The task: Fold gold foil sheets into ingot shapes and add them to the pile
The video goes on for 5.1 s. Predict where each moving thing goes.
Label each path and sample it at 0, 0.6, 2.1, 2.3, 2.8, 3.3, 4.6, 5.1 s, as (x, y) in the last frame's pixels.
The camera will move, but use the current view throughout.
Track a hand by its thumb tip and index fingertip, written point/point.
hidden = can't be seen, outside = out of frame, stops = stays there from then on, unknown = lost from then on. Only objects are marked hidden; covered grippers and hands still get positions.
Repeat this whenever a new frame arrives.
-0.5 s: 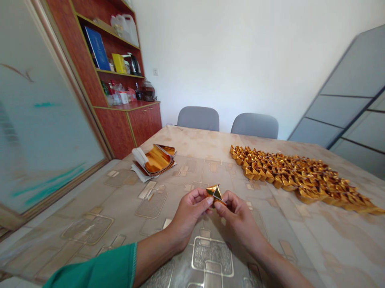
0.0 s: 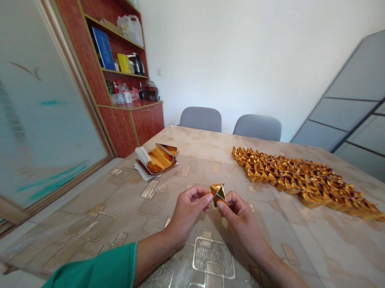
gold foil ingot: (218, 194) (217, 195) (223, 216) (223, 212) (220, 209) (217, 211) (216, 202) (214, 208)
left hand: (214, 195)/(211, 197) (216, 196)/(212, 198) (218, 209)/(215, 209) (217, 209)/(216, 207) (218, 207)/(214, 205) (219, 205)/(209, 205) (216, 201)/(214, 195) (217, 203)/(215, 199)
right hand: (218, 201)/(222, 211) (216, 203)/(222, 213) (229, 205)/(227, 214) (229, 204)/(229, 216) (225, 203)/(227, 216) (224, 203)/(231, 221) (229, 206)/(222, 208) (220, 211)/(217, 210)

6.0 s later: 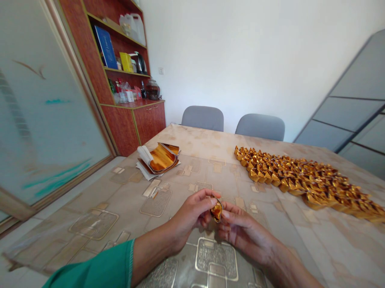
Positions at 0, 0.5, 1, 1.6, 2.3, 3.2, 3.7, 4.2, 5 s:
gold foil ingot: (217, 210) (218, 207) (216, 202) (214, 207) (214, 206) (216, 205) (216, 199) (220, 200) (299, 206)
left hand: (218, 202)/(219, 201) (221, 205)/(219, 199) (217, 203)/(218, 194) (220, 207)/(216, 201) (217, 198)/(220, 199) (218, 204)/(217, 199) (219, 199)/(214, 194) (219, 199)/(218, 194) (225, 215)/(225, 211)
right hand: (222, 215)/(215, 209) (224, 204)/(219, 209) (225, 210)/(219, 207) (221, 213)/(216, 211) (222, 213)/(217, 209) (223, 209)/(218, 207) (219, 212)/(219, 190) (218, 214)/(217, 204) (305, 212)/(301, 213)

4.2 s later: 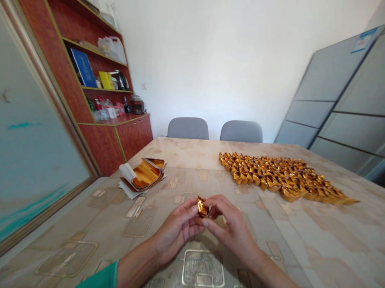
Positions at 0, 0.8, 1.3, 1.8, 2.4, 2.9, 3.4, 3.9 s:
gold foil ingot: (203, 208) (276, 202) hidden hidden hidden hidden hidden hidden
gold foil sheet: (146, 173) (146, 173) (146, 173) (146, 173) (146, 173) (146, 171) (146, 172) (157, 168)
left hand: (201, 207)/(202, 202) (208, 222)/(209, 219) (207, 220)/(208, 219) (208, 219)/(208, 218) (153, 182)/(156, 176) (157, 189)/(154, 182) (151, 182)/(151, 184) (160, 182)/(167, 177)
right hand: (201, 222)/(199, 212) (281, 206)/(279, 208) (284, 198)/(281, 197) (281, 195)/(279, 192) (198, 213)/(193, 220) (201, 220)/(196, 227) (203, 218)/(198, 224) (203, 205)/(199, 205)

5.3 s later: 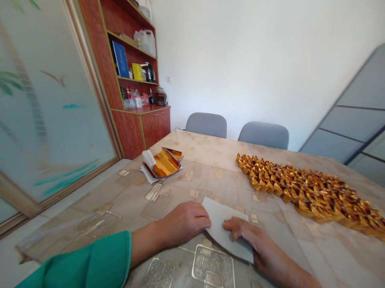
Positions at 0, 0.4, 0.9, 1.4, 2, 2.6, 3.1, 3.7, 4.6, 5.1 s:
gold foil sheet: (227, 226) (220, 223) (216, 219) (215, 216) (215, 214) (216, 216) (219, 215) (219, 217) (215, 213) (226, 200)
left hand: (208, 225)/(209, 231) (203, 230)/(205, 228) (206, 218)/(211, 214) (217, 280)/(224, 231) (207, 253)/(225, 230) (212, 279)/(223, 233) (208, 284)/(223, 233) (190, 264)/(209, 228) (206, 223)/(203, 225) (193, 196)/(201, 185)
right hand: (243, 245)/(233, 245) (238, 234)/(233, 241) (230, 217)/(232, 228) (230, 217)/(232, 225) (231, 214)/(235, 223) (232, 212)/(235, 221) (220, 250)/(218, 234) (236, 244)/(232, 242) (217, 225)/(218, 231) (240, 207)/(234, 209)

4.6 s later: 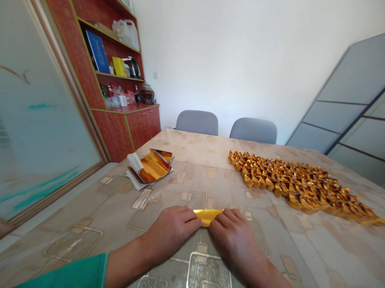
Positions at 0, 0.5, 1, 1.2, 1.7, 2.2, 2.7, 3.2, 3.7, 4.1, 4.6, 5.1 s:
gold foil sheet: (208, 217) (220, 202) (214, 233) (217, 231) (214, 229) (213, 232) (214, 231) (213, 230) (216, 231) (216, 232) (216, 232) (219, 223)
left hand: (200, 227)/(196, 230) (185, 201)/(192, 189) (202, 246)/(196, 252) (201, 245)/(199, 249) (198, 239)/(194, 238) (197, 238)/(191, 236) (195, 237)/(190, 235) (200, 236)/(196, 232) (205, 240)/(203, 243) (206, 243)/(208, 244) (199, 235)/(200, 238) (204, 231)/(199, 239)
right hand: (212, 228)/(213, 234) (234, 209)/(228, 210) (219, 250)/(217, 254) (207, 259)/(208, 255) (210, 240)/(215, 250) (211, 238)/(216, 251) (212, 239)/(213, 246) (212, 240)/(213, 247) (215, 240)/(223, 256) (219, 245)/(220, 255) (218, 246)/(217, 247) (212, 241)/(212, 243)

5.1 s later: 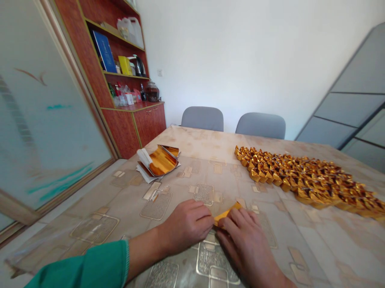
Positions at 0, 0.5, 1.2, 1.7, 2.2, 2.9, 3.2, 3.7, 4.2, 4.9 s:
gold foil sheet: (226, 214) (220, 216) (218, 211) (224, 190) (216, 207) (209, 238) (210, 233) (207, 234) (205, 236) (208, 234)
left hand: (212, 221)/(207, 228) (210, 217)/(213, 217) (212, 213)/(214, 214) (204, 198)/(208, 183) (203, 194)/(207, 189) (219, 213)/(226, 203) (210, 252)/(210, 244) (194, 256)/(195, 258) (190, 252)/(190, 257) (203, 268)/(207, 260)
right hand: (219, 230)/(220, 232) (226, 220)/(226, 230) (225, 215)/(223, 221) (235, 200)/(231, 202) (230, 216)/(225, 218) (220, 252)/(218, 253) (216, 256)/(217, 255) (213, 247)/(218, 253) (214, 239)/(216, 245) (214, 242)/(218, 245)

